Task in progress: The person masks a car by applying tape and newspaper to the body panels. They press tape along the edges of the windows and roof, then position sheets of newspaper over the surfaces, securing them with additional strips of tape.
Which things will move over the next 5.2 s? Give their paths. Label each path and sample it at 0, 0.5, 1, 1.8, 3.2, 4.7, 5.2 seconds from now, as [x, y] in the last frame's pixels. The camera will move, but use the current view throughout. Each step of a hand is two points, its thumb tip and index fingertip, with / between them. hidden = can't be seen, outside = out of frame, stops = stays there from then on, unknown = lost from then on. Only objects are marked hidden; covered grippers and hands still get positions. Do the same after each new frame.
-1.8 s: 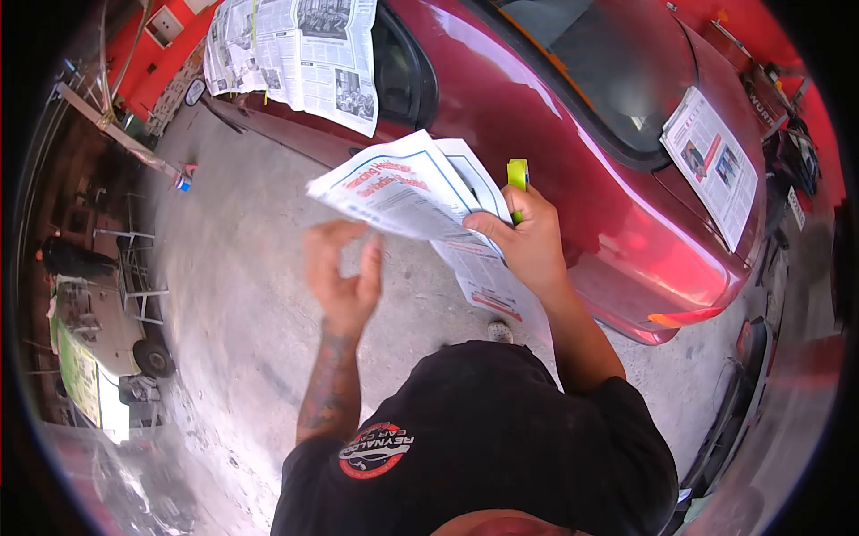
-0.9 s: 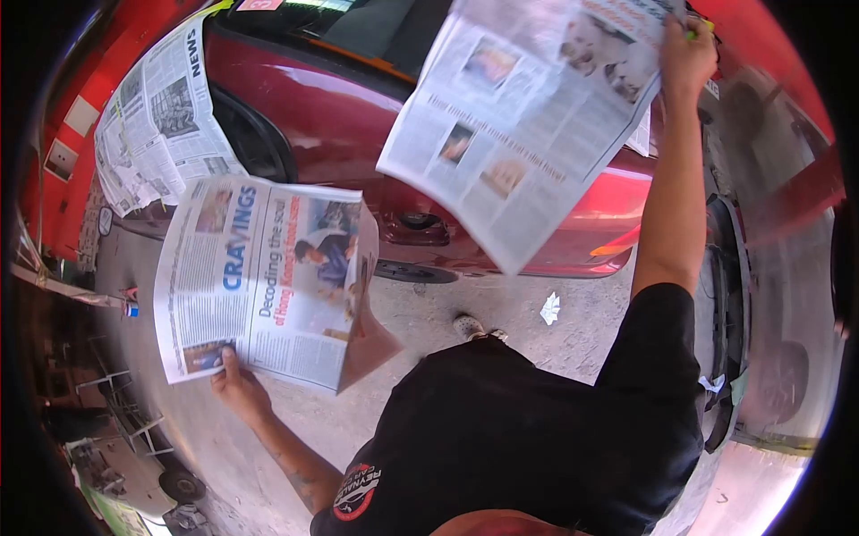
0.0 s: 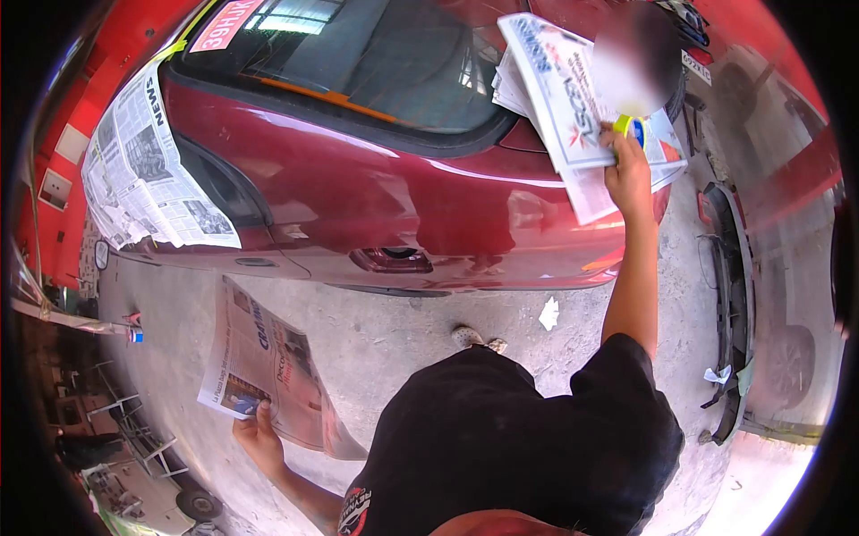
yellow-green masking tape roll: [628, 133] [601, 114] [405, 231] [347, 328] [580, 174] hidden outside
Showbiz newspaper sheet: [271, 368] [279, 349] [317, 363] [314, 326] [241, 318] [171, 124] [235, 112]
folded Business newspaper section: [584, 114] [573, 90] [474, 68] stops
left hand: [263, 402]/[259, 398] [274, 403]/[267, 396] [266, 460]/[248, 444] [321, 384]/[301, 363] [128, 367]/[133, 363] [156, 232]/[158, 220] [194, 224]/[196, 216]
right hand: [617, 161]/[608, 139] [566, 139]/[573, 94] [372, 293]/[360, 238] [335, 391]/[344, 365] [505, 122]/[508, 104] outside outside

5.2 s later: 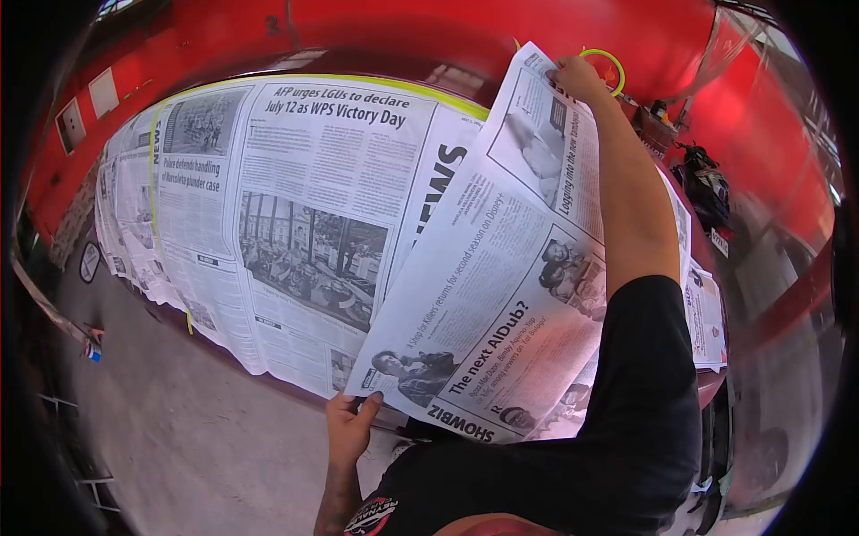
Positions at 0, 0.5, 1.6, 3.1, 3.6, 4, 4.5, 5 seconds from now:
yellow-green masking tape roll: [600, 72] [595, 88] [729, 342] [565, 369] [571, 393] [502, 403] [443, 355] [423, 330]
Showbiz newspaper sheet: [507, 275] [497, 289] [503, 367] [334, 449] [381, 428] [309, 416] [272, 373] [268, 358]
left hand: [379, 394]/[379, 381] [374, 395]/[374, 399] [262, 228]/[263, 220] [501, 445]/[504, 420] [248, 355]/[250, 350] [135, 314]/[140, 309] [147, 295]/[152, 292] [146, 267]/[152, 262]
right hand: [548, 74]/[552, 70] [534, 76]/[541, 78] [705, 313]/[717, 303] [575, 390]/[582, 386] [515, 476]/[528, 416] [460, 437]/[463, 425] [402, 378]/[406, 364] [380, 347]/[386, 334]

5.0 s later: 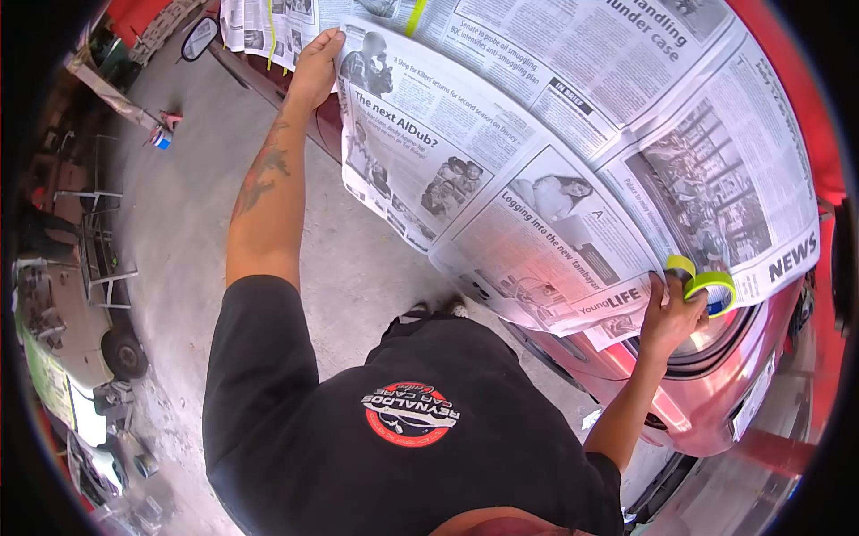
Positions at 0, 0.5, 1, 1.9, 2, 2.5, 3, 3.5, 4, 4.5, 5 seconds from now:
yellow-green masking tape roll: [710, 295] [710, 301] [697, 334] [693, 341] [692, 347] [588, 173] [497, 132] [560, 155] [590, 190] [586, 183] [592, 177]
Showbiz newspaper sheet: [476, 208] [488, 192] [488, 203] [479, 187] [485, 188] stops
long yellow tape strip: hidden hidden hidden hidden hidden hidden hidden [416, 54] [439, 60] [440, 53] [462, 63]
left hand: [338, 33]/[350, 30] [355, 39]/[354, 37] [364, 41]/[360, 43] [367, 34]/[360, 41] [366, 29]/[359, 36] [479, 124]/[502, 52] [455, 116]/[468, 102] [351, 26]/[351, 22] [360, 18]/[360, 10] [371, 16]/outside [430, 85]/[414, 36]
right hand: [656, 277]/[670, 272] [658, 274]/[674, 273] [664, 287]/[673, 296] [667, 295]/[675, 310] [669, 300]/[678, 311] [549, 204]/[564, 173] [478, 187]/[474, 146] [549, 216]/[539, 158] [597, 222]/[563, 172] [594, 212]/[566, 161] [592, 208]/[564, 161]

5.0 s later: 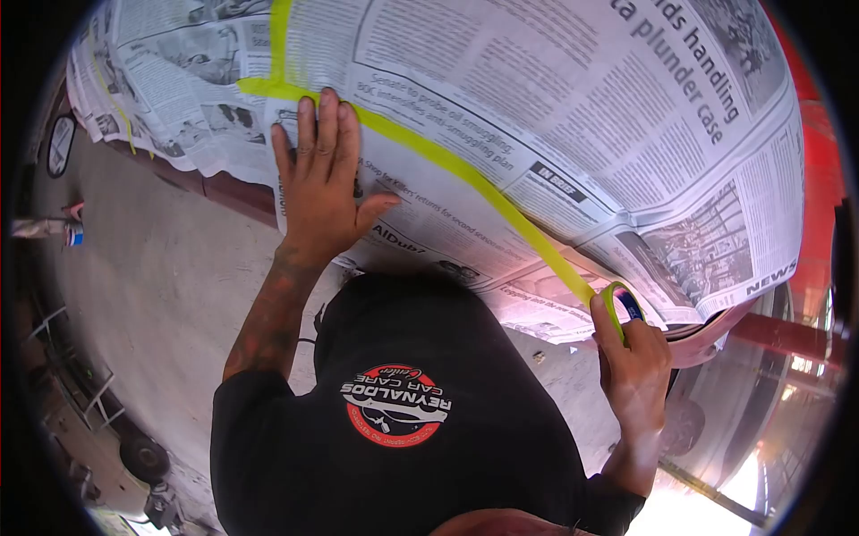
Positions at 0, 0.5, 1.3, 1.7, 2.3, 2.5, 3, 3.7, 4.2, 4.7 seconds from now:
yellow-green masking tape roll: [621, 312] [639, 332] [640, 314] [638, 313] [640, 340] [669, 360] [677, 345] [672, 350] [669, 354] [670, 342]
long yellow tape strip: [443, 158] [468, 199] [467, 187] [500, 198] [490, 189] [546, 223] [565, 224] [586, 238] [569, 231] [501, 175]
left hand: [398, 200]/[343, 107] [387, 182]/[344, 106] [385, 177]/[353, 106] [475, 244]/[464, 157] [547, 294]/[563, 285] [541, 293]/[561, 284] [538, 296]/[562, 286] [622, 332]/[638, 323] [608, 324]/[648, 315] [457, 231]/[447, 164]
right hand: [617, 336]/[596, 304] [632, 349]/[624, 316] [623, 326]/[627, 288] [618, 319]/[623, 282] [620, 356]/[641, 340] [648, 371]/[665, 364] [672, 336]/[687, 343] [682, 344]/[688, 347] [671, 315]/[682, 343] [676, 321]/[676, 336]

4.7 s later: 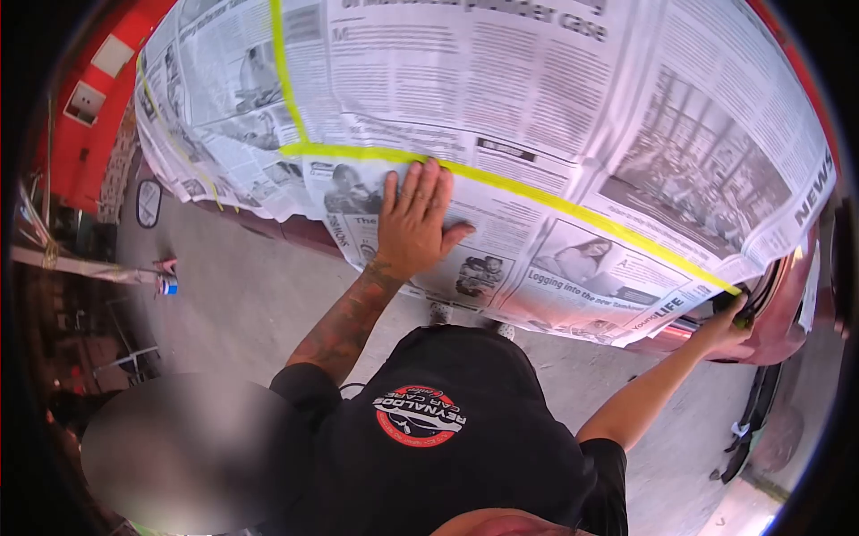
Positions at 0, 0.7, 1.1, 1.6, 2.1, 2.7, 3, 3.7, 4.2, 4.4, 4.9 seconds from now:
yellow-green masking tape roll: [741, 319] [735, 352] [499, 311] [509, 383] [501, 417] [519, 430] [553, 433] [534, 349] [539, 332] [537, 332] [520, 332]
short yellow tape piece: hidden hidden hidden hidden hidden [548, 481] [586, 469] [572, 370] [573, 356] [572, 354] [561, 336]
left hand: [470, 229]/[441, 172] [343, 172]/[297, 141] [406, 270]/[402, 243] [488, 375]/[507, 368] [482, 405]/[492, 400] [506, 416]/[501, 413] [553, 402]/[551, 398] [555, 349]/[564, 329] [550, 350]/[559, 331] [542, 347]/[555, 331] [541, 344]/[556, 329]
right hand: [741, 292]/[748, 312] [727, 323]/[747, 346] [475, 336]/[482, 330] [469, 383]/[484, 380] [473, 429]/[489, 415] [523, 432]/[540, 420] [549, 421]/[554, 412] [551, 341]/[543, 342] [554, 325]/[547, 325] [554, 324]/[547, 321] [542, 317]/[530, 323]

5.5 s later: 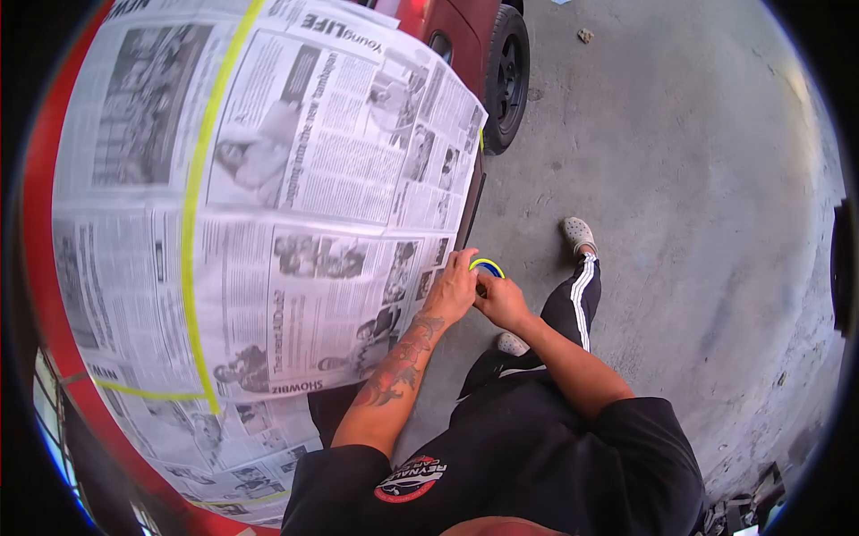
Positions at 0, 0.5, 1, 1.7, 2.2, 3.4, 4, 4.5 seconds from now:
yellow-green masking tape roll: [485, 275] [441, 413] [433, 434] [469, 397] [465, 373] [448, 362] hidden hidden
short yellow tape piece: hidden hidden hidden [404, 432] [453, 354] [422, 342] [422, 342] hidden
left hand: [470, 273]/[470, 252] [426, 401]/[422, 383] [413, 436]/[412, 430] [396, 429]/[388, 433] [392, 425]/[386, 409] [411, 482]/[406, 470] [438, 433]/[435, 421] [507, 313]/[506, 295]
right hand: [469, 299]/[476, 292] [430, 433]/[436, 420] [437, 451]/[432, 440] [454, 398]/[456, 383] [450, 350]/[454, 350] [432, 339]/[436, 346] [511, 356]/[517, 350] [653, 280]/[648, 283]

